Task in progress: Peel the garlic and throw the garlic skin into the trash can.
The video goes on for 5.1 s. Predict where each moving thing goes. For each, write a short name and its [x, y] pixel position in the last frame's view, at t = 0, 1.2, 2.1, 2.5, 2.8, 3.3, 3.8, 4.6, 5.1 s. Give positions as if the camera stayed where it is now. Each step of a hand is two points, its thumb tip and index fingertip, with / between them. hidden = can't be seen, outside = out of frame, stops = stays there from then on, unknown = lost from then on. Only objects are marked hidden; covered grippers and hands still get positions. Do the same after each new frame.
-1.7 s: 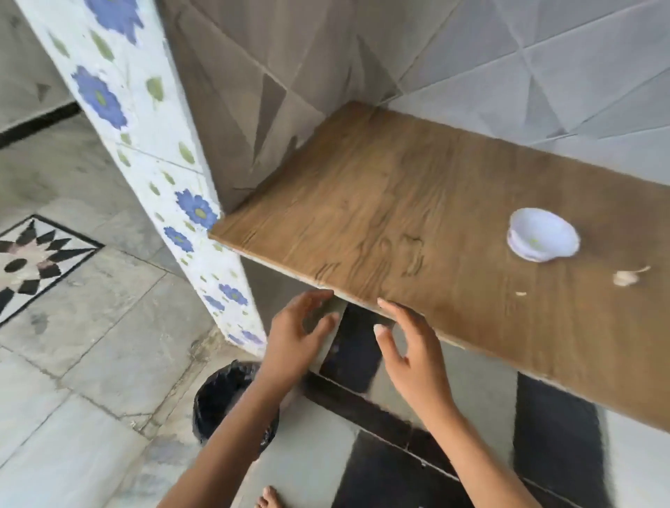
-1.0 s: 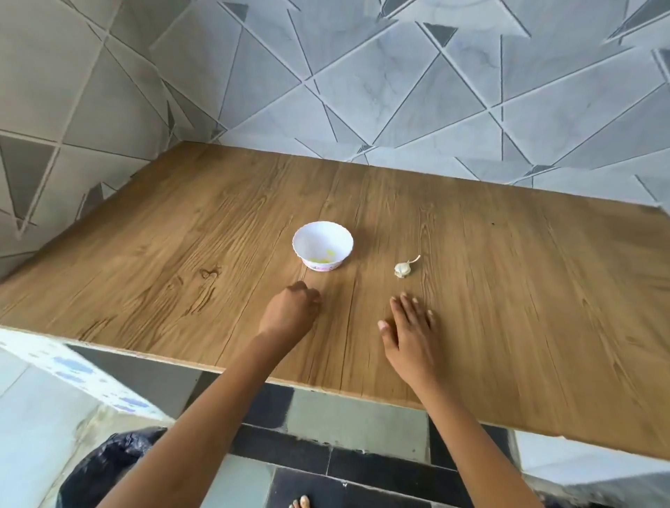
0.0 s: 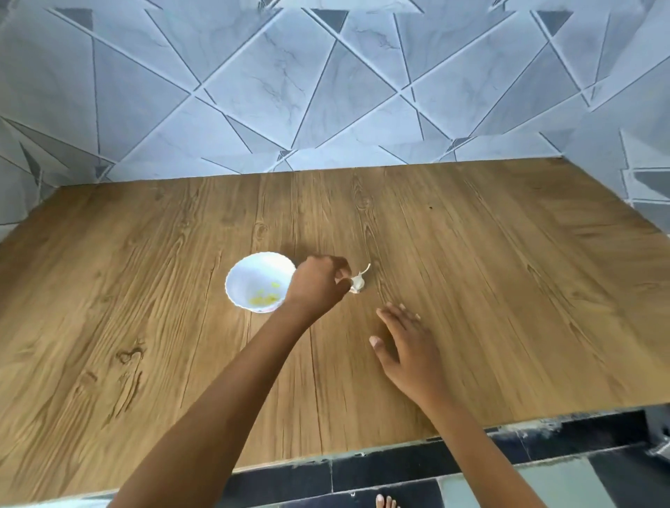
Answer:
garlic bulb with stem: [357, 283] [362, 294] [354, 294] [352, 292] [350, 288] [353, 292] [350, 296] stops
left hand: [345, 277]/[347, 273] [374, 302]/[373, 290] [359, 295]/[358, 290] [354, 294]/[357, 287] [354, 292]/[353, 283] [359, 299]/[352, 286] [355, 305]/[347, 293] [355, 306]/[349, 297] [358, 306]/[353, 297]
right hand: [372, 334]/[377, 306] [368, 296]/[364, 287] [361, 295]/[360, 285] [359, 297]/[358, 286] [358, 292]/[356, 282] [357, 303]/[354, 292] [355, 303]/[351, 299] stops

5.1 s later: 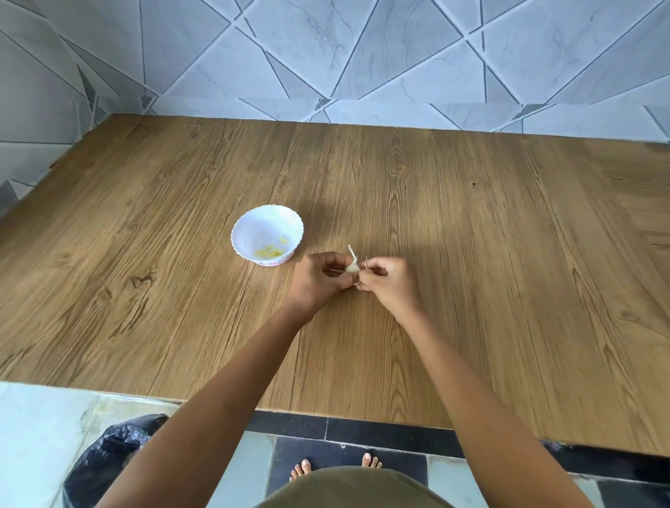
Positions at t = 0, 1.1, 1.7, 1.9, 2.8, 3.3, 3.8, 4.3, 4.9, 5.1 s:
small garlic clove: hidden [316, 326] [303, 334] [305, 337] [306, 326] [312, 322] [315, 322] [314, 322] [309, 318] [308, 326]
left hand: [360, 278]/[357, 268] [309, 325]/[308, 330] [300, 336]/[303, 332] [302, 336]/[301, 331] [304, 324]/[305, 321] [300, 315]/[297, 313] [295, 324]/[309, 316] [285, 325]/[306, 320] [305, 314]/[305, 328] [304, 322]/[307, 334]
right hand: [361, 276]/[355, 269] [309, 335]/[311, 324] [314, 340]/[333, 308] [320, 345]/[336, 321] [308, 325]/[304, 319] [317, 326]/[315, 319] [321, 326]/[317, 319] [319, 327]/[315, 320] [316, 313]/[312, 316] [317, 320]/[313, 324]

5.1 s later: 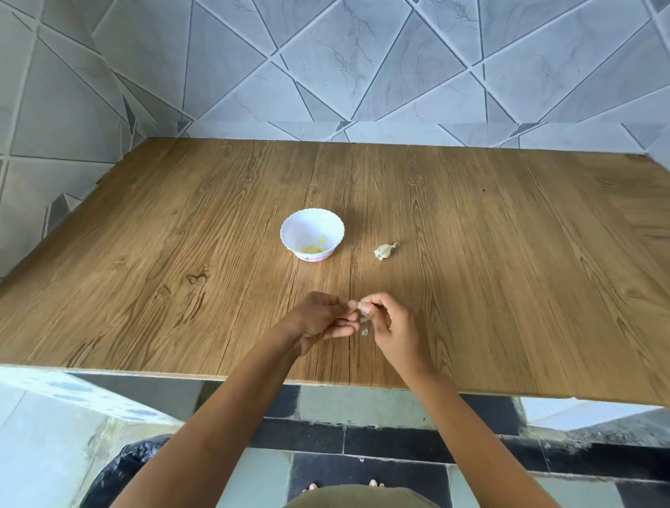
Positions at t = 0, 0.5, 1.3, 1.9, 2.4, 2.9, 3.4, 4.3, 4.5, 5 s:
small garlic clove: [360, 307] [364, 305] [354, 304] [358, 300] [346, 297] [346, 299] [285, 291] hidden hidden hidden
papery garlic skin pieces: [364, 330] [364, 330] [364, 330] [364, 330] [355, 313] [343, 320] stops
left hand: [357, 304]/[360, 314] [355, 302]/[357, 304] [349, 304]/[355, 305] [357, 300]/[357, 298] [341, 302]/[345, 293] [341, 303]/[334, 291] [285, 295]/[281, 289] [322, 306]/[325, 306] [320, 304]/[324, 302] [318, 294]/[320, 290]
right hand: [368, 301]/[363, 306] [363, 307]/[358, 309] [361, 302]/[354, 308] [362, 300]/[359, 310] [362, 316]/[363, 320] [351, 300]/[347, 297] [355, 313]/[351, 300] [364, 327]/[372, 304] [349, 327]/[357, 300] [335, 321]/[336, 305]

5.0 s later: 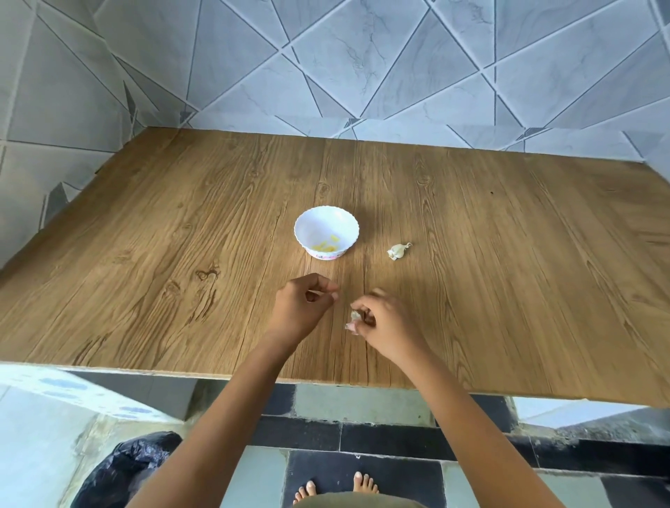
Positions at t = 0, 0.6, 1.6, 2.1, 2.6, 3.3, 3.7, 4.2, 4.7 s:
papery garlic skin pieces: [355, 318] [336, 310] [328, 304] [314, 298] [331, 304] [335, 313] [331, 312] [308, 341] outside
left hand: [335, 293]/[338, 290] [332, 290]/[349, 290] [324, 280]/[348, 279] [310, 274]/[333, 271] [329, 279]/[352, 277] [332, 289]/[341, 293] [328, 286]/[348, 288] [309, 313]/[326, 308] [48, 495]/[58, 481]
right hand: [350, 320]/[351, 304] [334, 306]/[330, 297] [391, 308]/[382, 292] [366, 320]/[347, 306] [385, 339]/[382, 324] [345, 307]/[330, 303] [347, 300]/[338, 290] [379, 333]/[372, 320] [139, 460]/[123, 455]

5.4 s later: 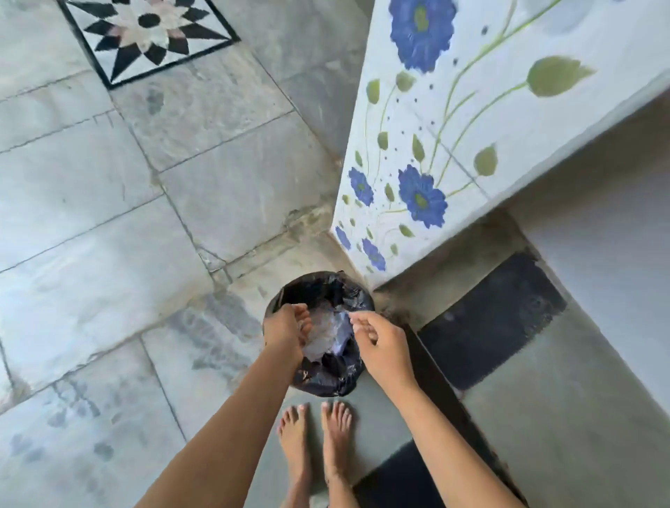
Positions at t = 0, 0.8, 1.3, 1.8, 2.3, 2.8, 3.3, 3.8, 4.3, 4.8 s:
left hand: [299, 314]/[308, 311] [296, 305]/[308, 304] [301, 314]/[315, 311] [298, 311]/[309, 305] [402, 359]/[411, 342] unknown
right hand: [357, 328]/[348, 316] [315, 329]/[312, 334] [293, 319]/[293, 308] [323, 319]/[324, 314] [495, 379]/[489, 339] unknown

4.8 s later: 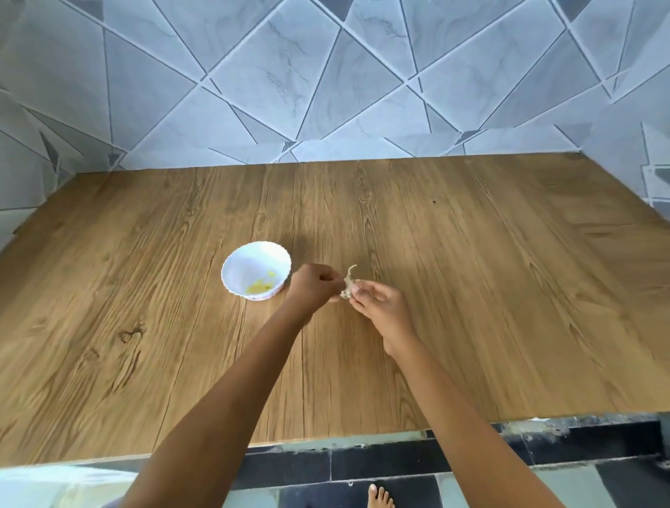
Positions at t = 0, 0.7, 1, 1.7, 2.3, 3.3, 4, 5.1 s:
garlic bulb with stem: [349, 288] [337, 278] [342, 283] stops
small garlic clove: hidden [366, 295] [357, 316] [303, 367] [309, 363] [298, 361] [299, 345] [292, 340]
left hand: [341, 284]/[343, 286] [339, 278]/[340, 271] [331, 277]/[333, 274] [298, 369]/[300, 364] [311, 363]/[305, 354] [298, 361]/[298, 372] [296, 350]/[295, 348] [289, 339]/[290, 347]
right hand: [351, 289]/[353, 284] [367, 295]/[364, 288] [357, 321]/[358, 307] [325, 370]/[342, 335] [335, 368]/[354, 341] [309, 360]/[307, 364] [305, 349]/[305, 347] [299, 340]/[294, 337]

